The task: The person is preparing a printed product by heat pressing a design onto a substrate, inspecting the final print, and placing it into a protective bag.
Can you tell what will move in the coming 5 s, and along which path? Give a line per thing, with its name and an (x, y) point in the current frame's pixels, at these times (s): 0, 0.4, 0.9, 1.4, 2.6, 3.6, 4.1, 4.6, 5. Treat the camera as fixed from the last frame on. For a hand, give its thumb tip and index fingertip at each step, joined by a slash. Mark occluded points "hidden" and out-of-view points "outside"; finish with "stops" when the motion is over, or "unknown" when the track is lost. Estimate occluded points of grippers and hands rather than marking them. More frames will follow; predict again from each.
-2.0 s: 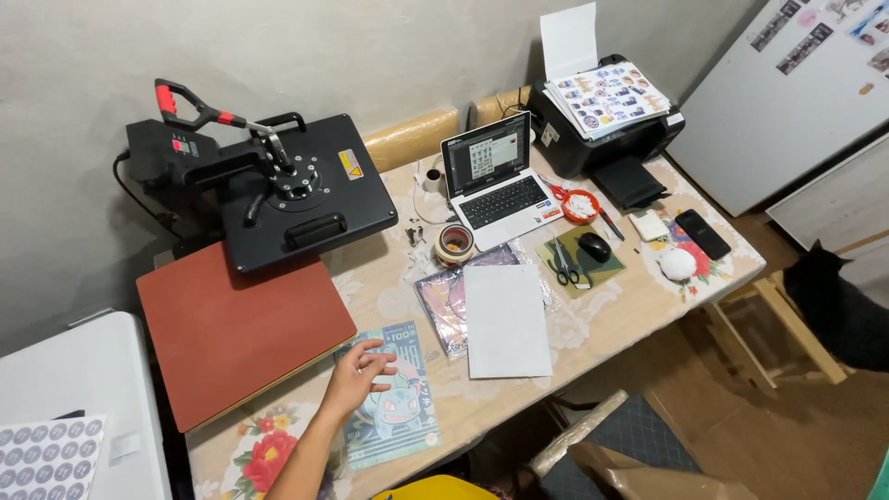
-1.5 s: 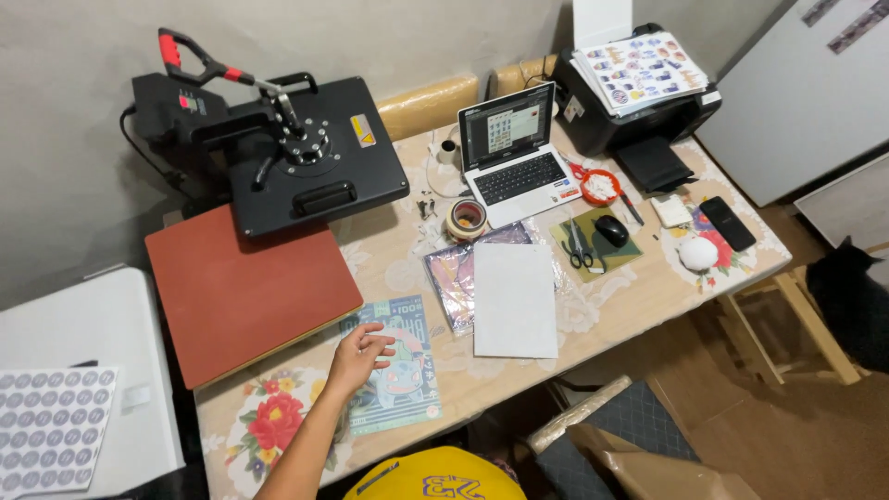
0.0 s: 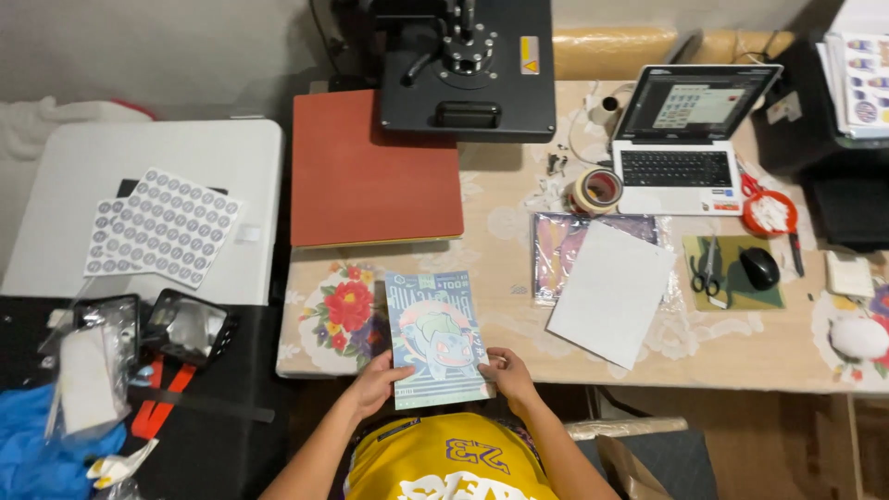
blue cartoon print sheet: (436, 339) (377, 336) (274, 310) (170, 237) (196, 224) stops
white sheet: (611, 293) (611, 293) (611, 293) (611, 293) (611, 293) (612, 295) (609, 297) (634, 305) (617, 322)
left hand: (415, 369)/(417, 352) (344, 369)/(346, 344) (233, 337)/(238, 323) (148, 266)/(153, 267) (400, 343)/(392, 323) (560, 334)/(552, 313) (566, 320)/(549, 305) (615, 351)/(627, 303) (593, 345)/(617, 312)
right hand: (480, 364)/(485, 353) (429, 361)/(425, 343) (359, 328)/(360, 311) (392, 347)/(397, 342) (513, 363)/(507, 367) (624, 347)/(648, 357) (620, 337)/(646, 341) (640, 329)/(642, 328) (628, 319)/(634, 328)

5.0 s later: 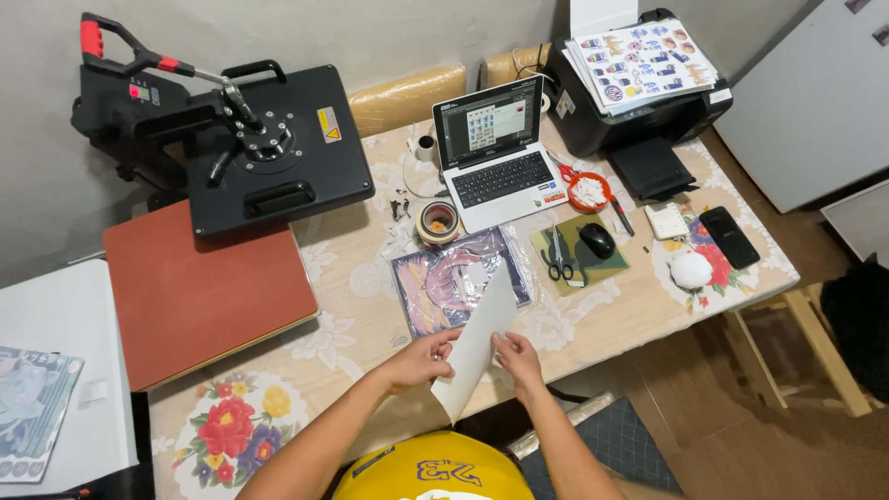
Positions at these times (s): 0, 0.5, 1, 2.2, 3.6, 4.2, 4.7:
white sheet: (475, 340) (457, 327) (415, 322) (212, 379) (201, 337) (209, 334) (197, 329)
left hand: (453, 374)/(469, 333) (412, 383)/(431, 336) (371, 375)/(381, 358) (207, 396)/(217, 382) (206, 408)/(202, 402) (205, 411)/(208, 406) (201, 405)/(203, 404)
right hand: (492, 331)/(508, 334) (504, 337)/(513, 320) (478, 312)/(484, 301) (281, 374)/(286, 360) (229, 303)/(243, 271) (222, 296)/(236, 267) (241, 276)/(254, 264)

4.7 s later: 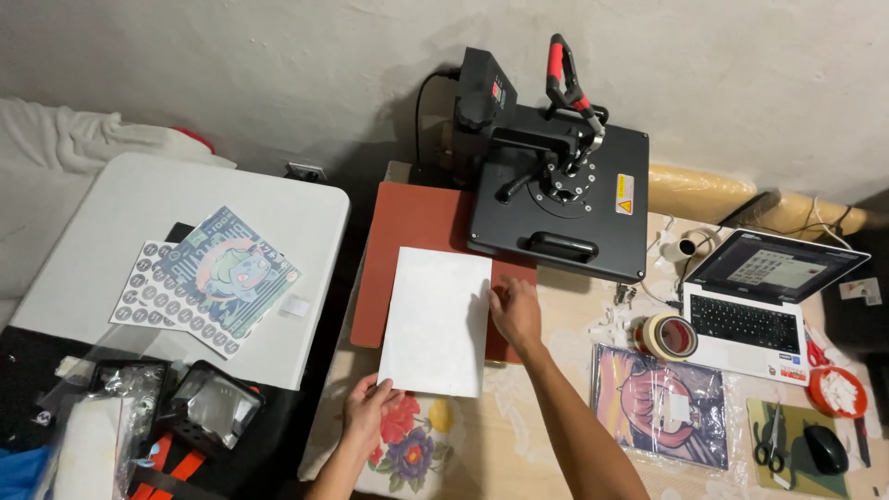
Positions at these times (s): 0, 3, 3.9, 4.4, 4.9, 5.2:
white sheet: (436, 321) (448, 223) stops
brown Teflon sheet: hidden (621, 452) (461, 370) (464, 333) (459, 294) (461, 305)
left hand: (389, 380)/(382, 374) (482, 430)/(475, 394) (398, 281)/(395, 269) (405, 259)/(388, 243) (392, 214)/(378, 201) (394, 231)/(384, 218)

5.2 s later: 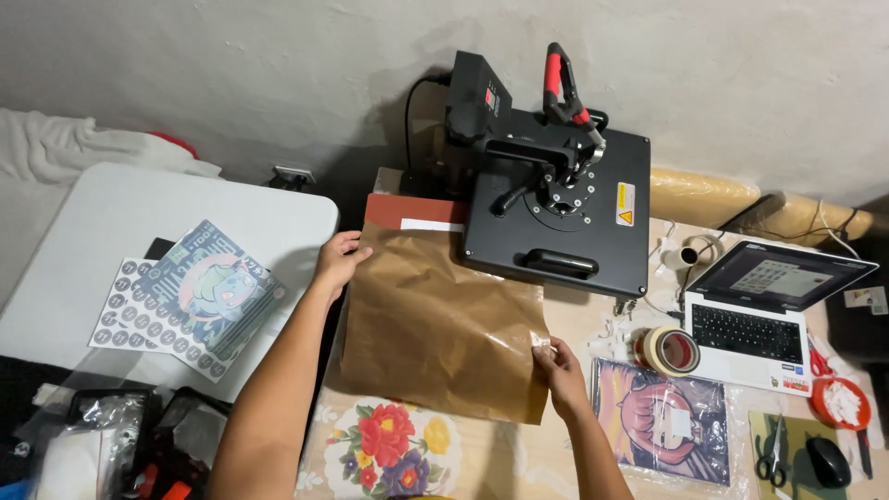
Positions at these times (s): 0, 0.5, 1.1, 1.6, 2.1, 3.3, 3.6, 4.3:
brown Teflon sheet: (442, 325) (431, 318) (431, 310) (426, 292) (428, 281) (424, 272) (393, 309) (393, 309)
black heat press swing head with lever: (560, 201) (560, 201) (560, 201) (560, 201) (560, 201) (560, 201) (550, 193) (527, 247)
left hand: (370, 247)/(360, 232) (370, 239)/(368, 218) (369, 235)/(354, 215) (365, 222)/(355, 205) (362, 220)/(355, 208) (357, 226)/(348, 215) (370, 243)/(357, 230) (458, 324)/(443, 305)
right hand: (536, 346)/(535, 339) (531, 345)/(535, 344) (532, 317)/(533, 318) (529, 299)/(532, 300) (525, 295)/(530, 296) (536, 293)/(546, 290) (553, 273)/(576, 244) (484, 329)/(499, 283)

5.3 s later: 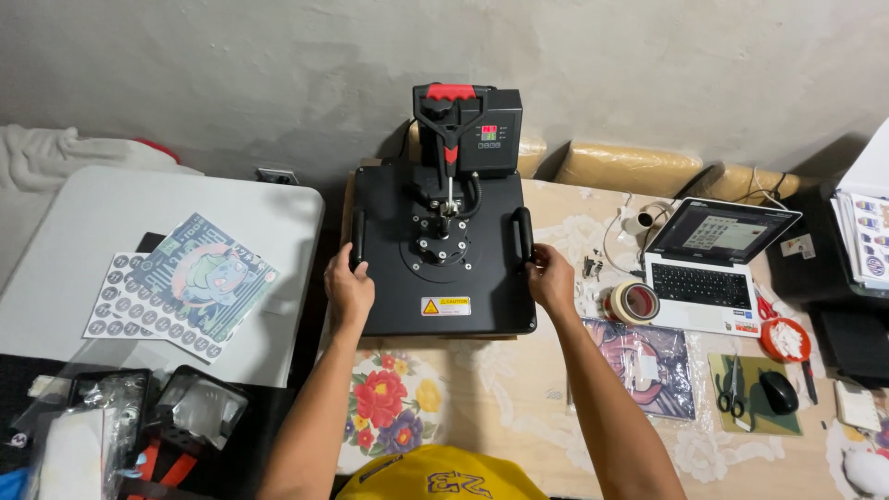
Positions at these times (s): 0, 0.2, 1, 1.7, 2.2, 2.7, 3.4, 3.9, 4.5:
black heat press swing head with lever: (442, 250) (434, 249) (424, 249) (428, 247) (425, 249) (422, 243) (427, 236) (427, 228) (427, 238)
left hand: (362, 262)/(349, 245) (352, 258)/(341, 241) (341, 251)/(330, 233) (349, 259)/(336, 238) (352, 246)/(333, 227) (474, 93)/(457, 63) (486, 101)/(447, 96) (474, 155)/(441, 176) (467, 207)/(436, 214)
right hand: (528, 266)/(534, 245) (517, 271)/(526, 252) (502, 276)/(514, 256) (505, 265)/(521, 246) (499, 257)/(522, 236) (478, 207)/(492, 162) (478, 202)/(490, 155) stops

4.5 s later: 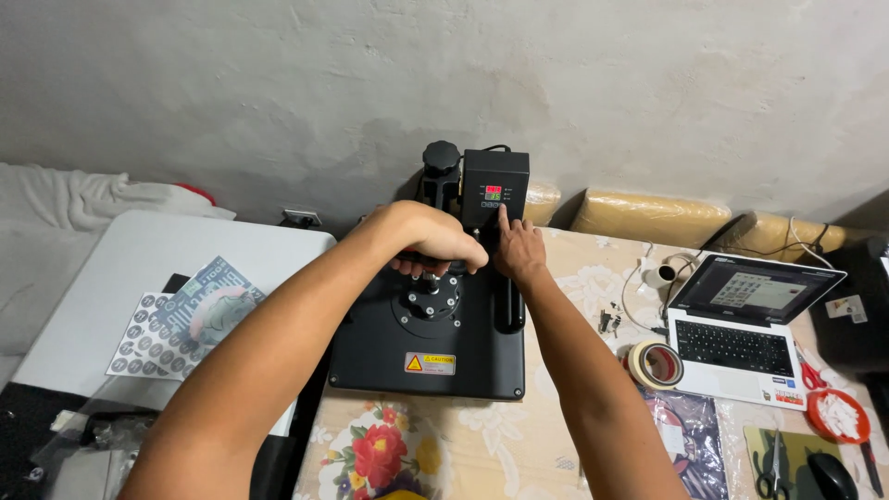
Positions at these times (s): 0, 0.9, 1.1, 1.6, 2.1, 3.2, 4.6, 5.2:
left hand: (471, 274)/(440, 280) (479, 328)/(440, 309) (468, 346)/(441, 325) (492, 358)/(433, 316) (465, 347)/(425, 330) (463, 346)/(435, 332) stops
right hand: (495, 254)/(503, 206) (496, 255)/(503, 207) (497, 256)/(502, 207) (498, 255)/(504, 207) (495, 250)/(507, 205) (516, 277)/(525, 284) stops

